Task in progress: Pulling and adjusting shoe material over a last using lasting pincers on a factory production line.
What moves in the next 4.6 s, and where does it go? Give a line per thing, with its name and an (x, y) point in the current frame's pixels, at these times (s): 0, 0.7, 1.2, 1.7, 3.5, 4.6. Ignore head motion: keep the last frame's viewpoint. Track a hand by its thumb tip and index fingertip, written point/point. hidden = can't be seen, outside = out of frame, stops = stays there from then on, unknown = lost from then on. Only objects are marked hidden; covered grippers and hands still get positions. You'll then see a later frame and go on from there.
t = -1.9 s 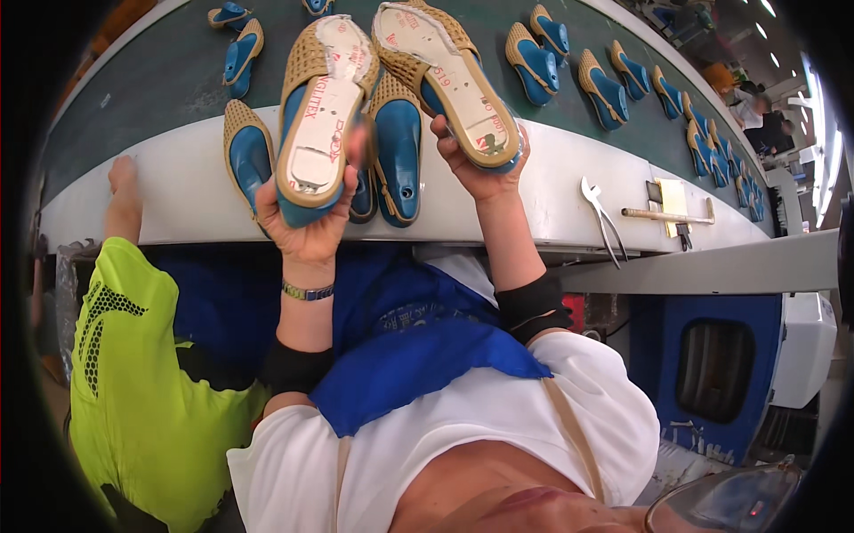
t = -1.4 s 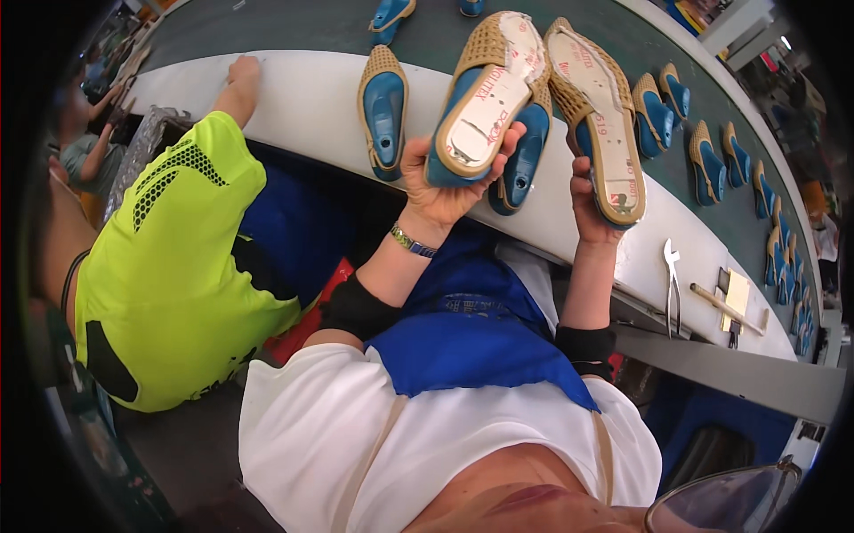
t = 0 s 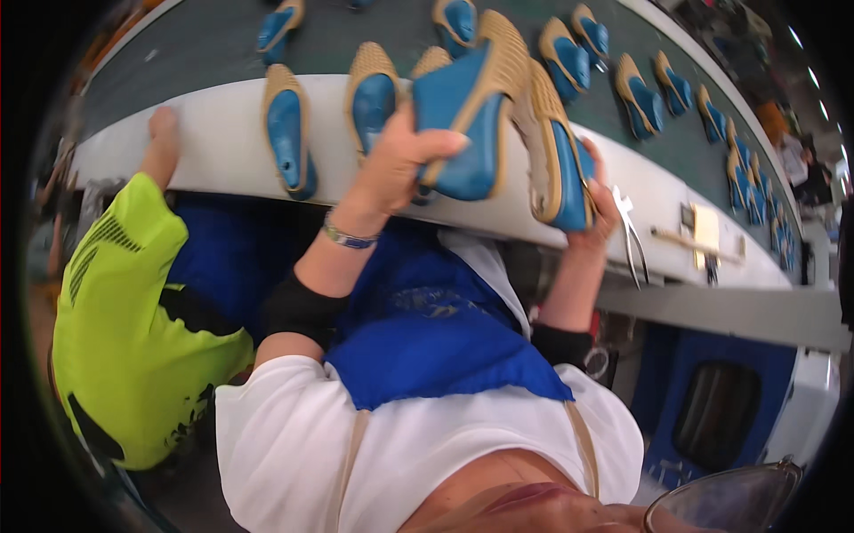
tan woven slingback shoe on blue last: (470, 109) (520, 127) (480, 123) stops
tan woven slingback shoe on blue last: (558, 147) (541, 154) (529, 160) (523, 152) stops
tan woven slingback shoe on blue last: (279, 29) (279, 29) (279, 29) (262, 37) hidden hidden
tan woven slingback shoe on blue last: outside outside hidden hidden hidden (304, 25)
left hand: (462, 129)/(465, 97) (521, 196)/(527, 147) (496, 121)/(473, 125) (278, 29)/(265, 26) outside (303, 15)/(294, 19)
right hand: (593, 185)/(583, 140) (540, 189)/(549, 154) (548, 167)/(552, 153) (554, 146)/(556, 144) (583, 202)/(604, 190) (572, 202)/(596, 187)

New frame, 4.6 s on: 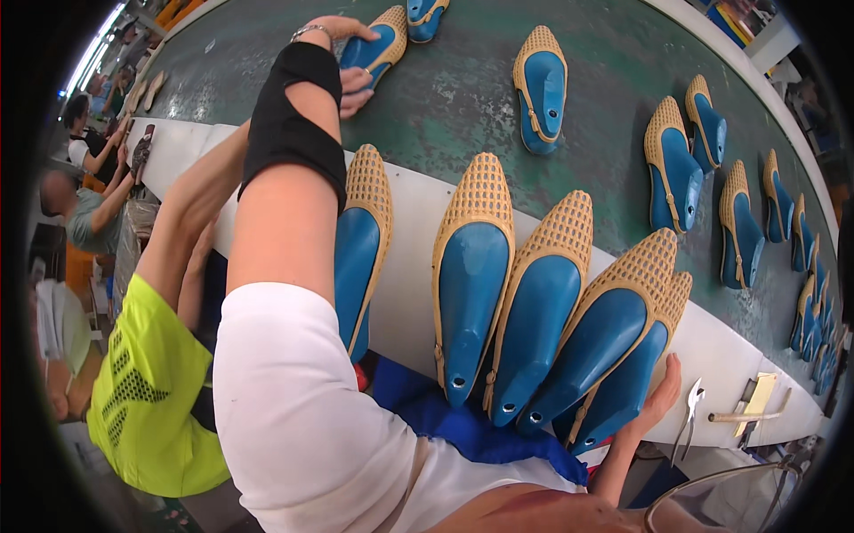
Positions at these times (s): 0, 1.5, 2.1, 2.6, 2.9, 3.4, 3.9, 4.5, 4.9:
tan woven slingback shoe on blue last: (427, 16) (427, 16) (427, 16) (387, 4) (420, 35) (571, 102) (558, 100) (531, 76) (531, 76)
tan woven slingback shoe on blue last: (540, 88) (540, 88) (540, 88) (540, 88) (540, 88) (540, 88) (540, 88) (617, 110) (621, 122)
tan woven slingback shoe on blue last: (374, 51) (723, 386) (682, 331) (678, 328) (677, 327) (686, 346) (685, 342) (685, 351) (690, 348)
left hand: (372, 41)/(360, 41) (692, 138)/(667, 144) (371, 17)/(351, 20) (388, 10)/(372, 2) (411, 61)/(397, 43) (572, 141)/(538, 89) (565, 117)/(530, 70) (601, 144)/(578, 100) (605, 101)/(588, 91)
right hand: (646, 373)/(674, 356) (740, 422)/(735, 352) (702, 397)/(698, 336) (697, 409)/(680, 344) (700, 397)/(682, 329) (695, 408)/(686, 337) (702, 388)/(685, 326) (696, 402)/(686, 328) (702, 398)/(691, 331)

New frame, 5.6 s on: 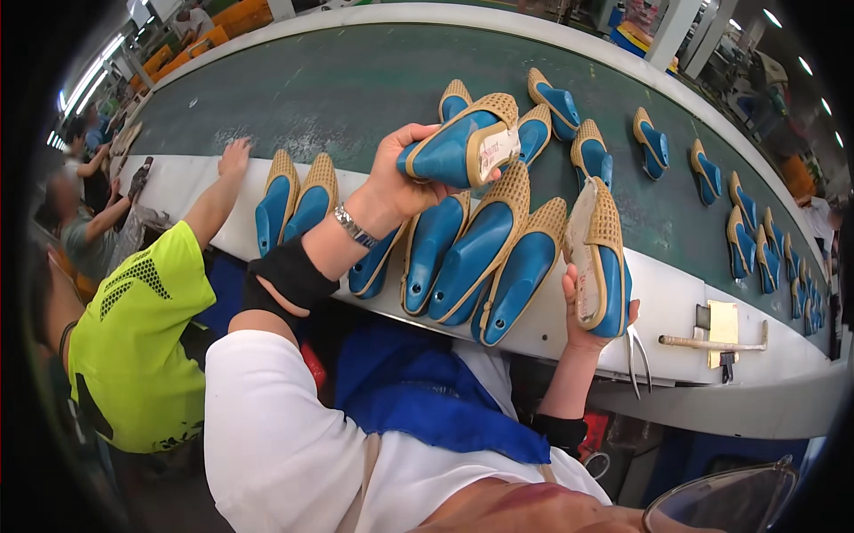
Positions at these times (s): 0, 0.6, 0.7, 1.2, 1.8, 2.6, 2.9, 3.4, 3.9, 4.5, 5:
tan woven slingback shoe on blue last: (455, 103) (455, 103) (455, 103) (455, 103) (455, 103) (441, 116) (474, 84) (531, 201) (594, 266) (596, 233) (594, 243)
tan woven slingback shoe on blue last: (460, 144) (461, 184) (460, 184) (453, 205) (347, 89) (326, 119) stops
tan woven slingback shoe on blue last: (598, 257) (604, 251) (602, 249) (549, 226) (390, 86) (352, 112) stops
tan woven slingback shoe on blue last: (531, 136) (531, 136) (531, 136) (531, 136) (531, 136) (531, 136) (531, 136) (531, 136) (531, 136) (485, 123) (506, 184)
left hand: (436, 125)/(473, 132) (429, 162)/(475, 170) (427, 164)/(474, 172) (429, 254)/(483, 215) (356, 85)/(350, 74) (409, 96)/(396, 92) (425, 91)/(424, 92) (511, 171)/(532, 180) (560, 182)/(560, 172) (485, 118)/(478, 116) (478, 178)/(517, 186)
right hand: (644, 303)/(609, 254) (661, 286)/(604, 218) (660, 285)/(603, 217) (582, 314)/(533, 229) (387, 68)/(382, 74) (430, 123)/(457, 92) (492, 77)/(486, 80) (583, 233)/(539, 204) (629, 318)/(578, 261) (630, 256)/(590, 221) (634, 265)/(587, 229)

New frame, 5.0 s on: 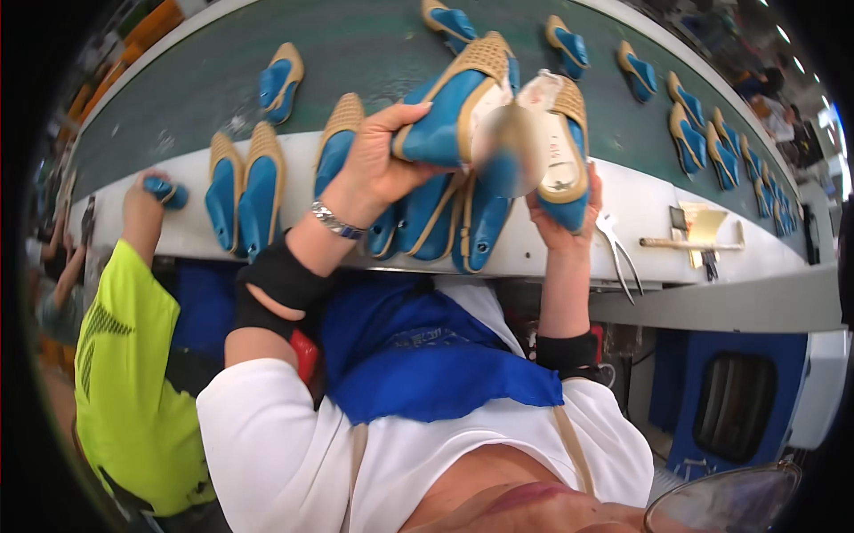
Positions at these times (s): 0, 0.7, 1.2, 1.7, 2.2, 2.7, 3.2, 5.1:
tan woven slingback shoe on blue last: (556, 149) (550, 159) (572, 131) (377, 29) (369, 43) (336, 59) stops
tan woven slingback shoe on blue last: (454, 104) (463, 131) (465, 111) (321, 35) (324, 57) (270, 90) stops
tan woven slingback shoe on blue last: (450, 23) (450, 23) (450, 23) (450, 23) (450, 23) (423, 10) (483, 3) (607, 176)
tan woven slingback shoe on blue last: (512, 66) (512, 66) (512, 66) (512, 66) (512, 66) (512, 66) (512, 66) (471, 29)
left hand: (425, 100)/(466, 103) (437, 168)/(455, 138) (420, 173)/(425, 112) (326, 43)/(319, 28) (360, 83)/(322, 55) (335, 96)/(317, 74) (326, 93)/(306, 73) (438, 36)/(472, 44)
right hand: (602, 166)/(546, 137) (585, 191)/(527, 145) (545, 177)/(527, 129) (367, 35)/(377, 34) (373, 76)/(371, 70) (421, 38)/(439, 26) (526, 13)/(515, 9) (561, 196)/(539, 173)

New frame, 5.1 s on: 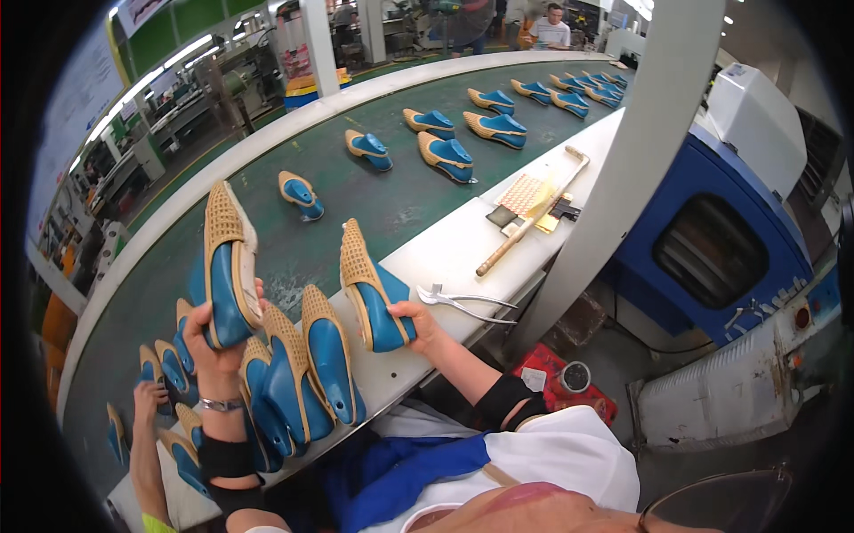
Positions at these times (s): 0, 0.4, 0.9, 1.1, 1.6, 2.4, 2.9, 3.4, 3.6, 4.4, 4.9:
tan woven slingback shoe on blue last: (372, 286) (373, 291) (372, 289) (371, 289) (370, 289) (370, 299) (369, 290) (373, 294) (374, 294) (378, 286) (239, 266)
tan woven slingback shoe on blue last: (227, 266) (251, 327) (252, 328) (253, 330) (250, 332) (228, 359) (232, 339) (204, 328) (190, 320) (196, 324) (179, 333)
left hand: (209, 297)/(240, 271) (240, 384)/(267, 332) (244, 384)/(271, 334) (244, 384)/(271, 335) (244, 387)/(271, 335) (229, 391)/(262, 331) (223, 389)/(254, 340) (183, 354)/(203, 351) (179, 330)/(184, 331) (207, 338)/(189, 336) (190, 321)/(177, 316)
right hand: (390, 310)/(367, 305) (390, 308)/(365, 304) (394, 307)/(367, 303) (394, 307)/(367, 303) (395, 306)/(368, 302) (404, 301)/(376, 289) (398, 306)/(379, 301) (397, 315)/(371, 315) (400, 317)/(373, 317) (408, 294)/(385, 287) (232, 268)/(239, 266)

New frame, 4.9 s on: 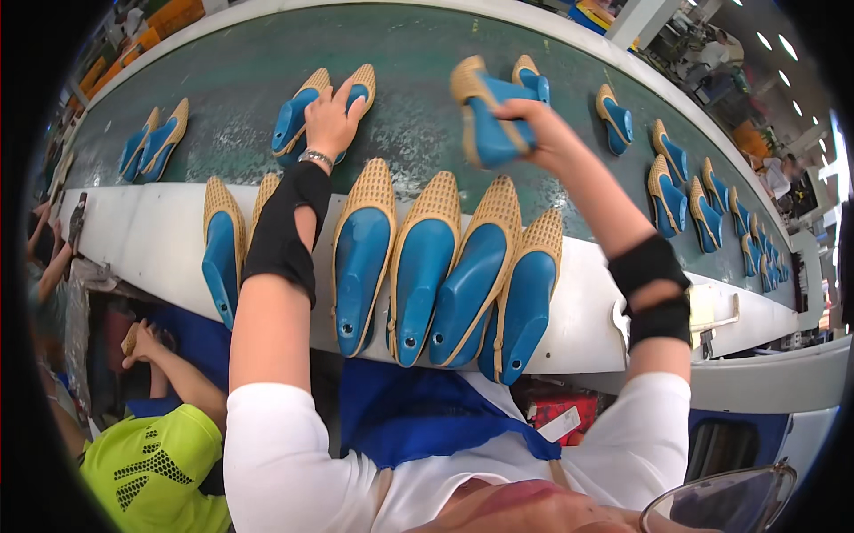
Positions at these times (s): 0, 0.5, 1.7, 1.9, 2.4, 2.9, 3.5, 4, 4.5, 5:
tan woven slingback shoe on blue last: (491, 113) (387, 126) (386, 123) (382, 127) (391, 139) stops
tan woven slingback shoe on blue last: (351, 107) (358, 95) (334, 124) stops
tan woven slingback shoe on blue last: (530, 80) (530, 80) (601, 178) (601, 216) (601, 272) (602, 300) (595, 307) (611, 277) (619, 273) (623, 299)
left hand: (360, 102)/(347, 83) (383, 126)/(365, 112) (382, 129)/(379, 94) (391, 124)/(381, 89) (597, 329)/(616, 299) (601, 344)/(612, 270) (600, 370)/(604, 272) (587, 388)/(578, 320) (588, 385)/(598, 329) (587, 398)/(607, 343)
right hand: (494, 112)/(489, 112) (404, 128)/(411, 123) (649, 240)/(616, 212) (648, 284)/(616, 255) (637, 343)/(608, 306) (637, 374)/(603, 339) (633, 379)/(601, 347) (627, 368)/(602, 320) (632, 370)/(606, 323) (644, 384)/(615, 339)

